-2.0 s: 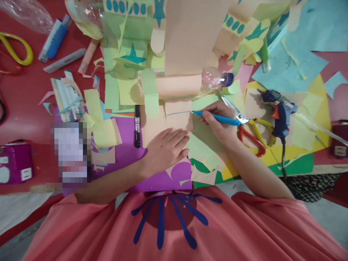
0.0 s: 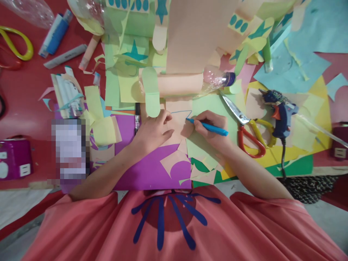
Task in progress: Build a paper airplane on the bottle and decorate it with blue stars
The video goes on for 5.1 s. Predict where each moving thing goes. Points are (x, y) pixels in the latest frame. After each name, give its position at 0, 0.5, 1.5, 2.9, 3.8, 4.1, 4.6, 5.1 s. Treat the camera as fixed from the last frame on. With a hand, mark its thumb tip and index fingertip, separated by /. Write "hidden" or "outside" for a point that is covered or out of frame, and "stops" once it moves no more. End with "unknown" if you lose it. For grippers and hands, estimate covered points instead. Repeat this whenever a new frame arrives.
blue marker pen: (208, 127) (200, 136) (207, 126) (199, 112) (199, 117) (197, 120) (196, 127) (195, 130)
left hand: (168, 129)/(169, 122) (168, 125)/(170, 123) (170, 125)/(177, 124) (170, 126)/(177, 125) (167, 126)/(178, 105) stops
right hand: (194, 123)/(196, 126) (186, 133)/(188, 136) (191, 121)/(192, 124) (188, 111)/(188, 110) (186, 116)/(188, 120) (185, 119)/(187, 123) (181, 129)/(185, 133) (182, 133)/(184, 136)

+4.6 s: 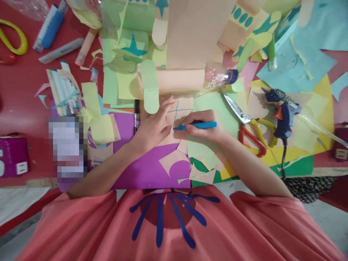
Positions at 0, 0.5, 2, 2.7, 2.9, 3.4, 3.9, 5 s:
blue marker pen: (196, 126) (195, 129) (206, 112) (211, 118) (211, 119) (221, 111) (190, 119) (195, 123)
right hand: (181, 128)/(185, 132) (182, 133)/(183, 135) (196, 113)/(192, 115) (199, 120)/(206, 127) (200, 121)/(209, 126) (210, 103)/(209, 115) (179, 122)/(180, 118) (184, 123)/(186, 126)

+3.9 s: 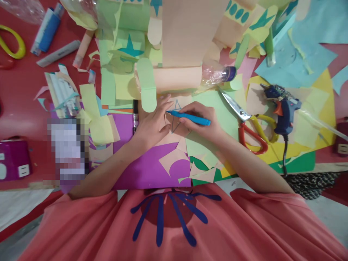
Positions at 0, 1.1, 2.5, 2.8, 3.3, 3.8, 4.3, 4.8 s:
blue marker pen: (189, 117) (193, 122) (209, 125) (222, 116) (201, 106) (200, 107) (199, 110) (199, 111)
right hand: (177, 121)/(178, 117) (183, 122)/(184, 125) (200, 125)/(209, 130) (211, 113)/(208, 119) (190, 105)/(188, 103) (189, 105)/(187, 105) (187, 110)/(184, 111) (188, 110)/(184, 111)

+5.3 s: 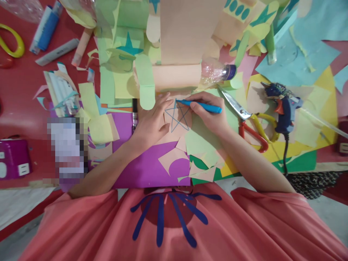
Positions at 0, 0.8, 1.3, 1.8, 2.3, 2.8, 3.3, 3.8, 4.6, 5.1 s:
blue marker pen: (200, 106) (200, 110) (200, 107) (200, 109) (201, 107) (202, 109) (203, 109) (204, 108) (201, 114) (197, 124)
right hand: (189, 105)/(185, 104) (189, 108)/(185, 111) (190, 106)/(187, 106) (190, 108)/(186, 110) (192, 106)/(187, 107) (192, 107)/(187, 110) (192, 108)/(187, 110) (194, 107)/(188, 109) (187, 113)/(184, 113) (180, 123)/(181, 123)

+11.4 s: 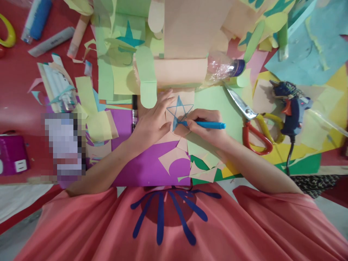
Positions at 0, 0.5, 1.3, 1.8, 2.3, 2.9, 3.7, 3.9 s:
blue marker pen: (202, 124) (203, 122) (202, 125) (209, 115) (215, 112) (202, 111) (199, 117) (199, 118)
right hand: (187, 123)/(191, 130) (189, 120)/(192, 126) (189, 122)/(193, 130) (193, 109)/(190, 115) (188, 108)/(195, 118) (188, 111)/(188, 110) (186, 117)/(183, 119) (185, 118)/(183, 119)

